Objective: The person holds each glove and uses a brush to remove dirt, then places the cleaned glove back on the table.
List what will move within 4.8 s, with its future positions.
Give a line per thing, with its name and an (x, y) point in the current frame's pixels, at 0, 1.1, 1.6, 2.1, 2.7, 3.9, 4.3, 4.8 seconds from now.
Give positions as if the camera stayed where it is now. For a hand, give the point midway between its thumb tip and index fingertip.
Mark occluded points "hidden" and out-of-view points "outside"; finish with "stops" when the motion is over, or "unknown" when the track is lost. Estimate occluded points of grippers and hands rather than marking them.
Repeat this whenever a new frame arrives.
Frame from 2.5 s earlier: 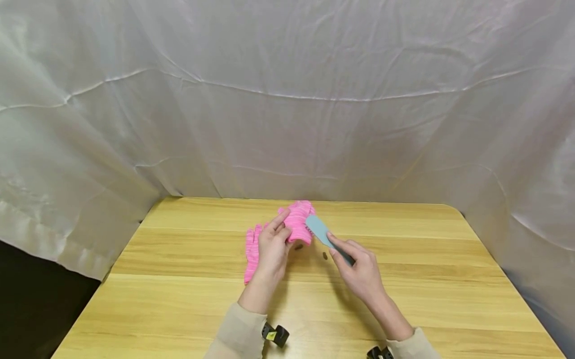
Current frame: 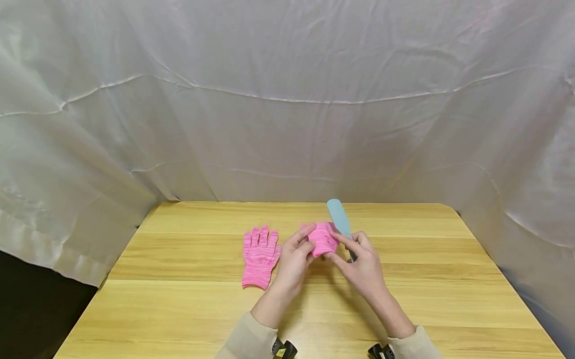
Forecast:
pink knit glove: (323, 239) (330, 255) (327, 263) (326, 260) (321, 242) (310, 240) stops
light blue cleaning brush: (345, 228) (347, 229) (344, 231) (346, 229) (356, 223) (325, 238) stops
left hand: (317, 235) (324, 238) (322, 244) (323, 238) (309, 225) (300, 226) stops
right hand: (330, 244) (343, 245) (341, 245) (343, 240) (352, 231) (327, 244) stops

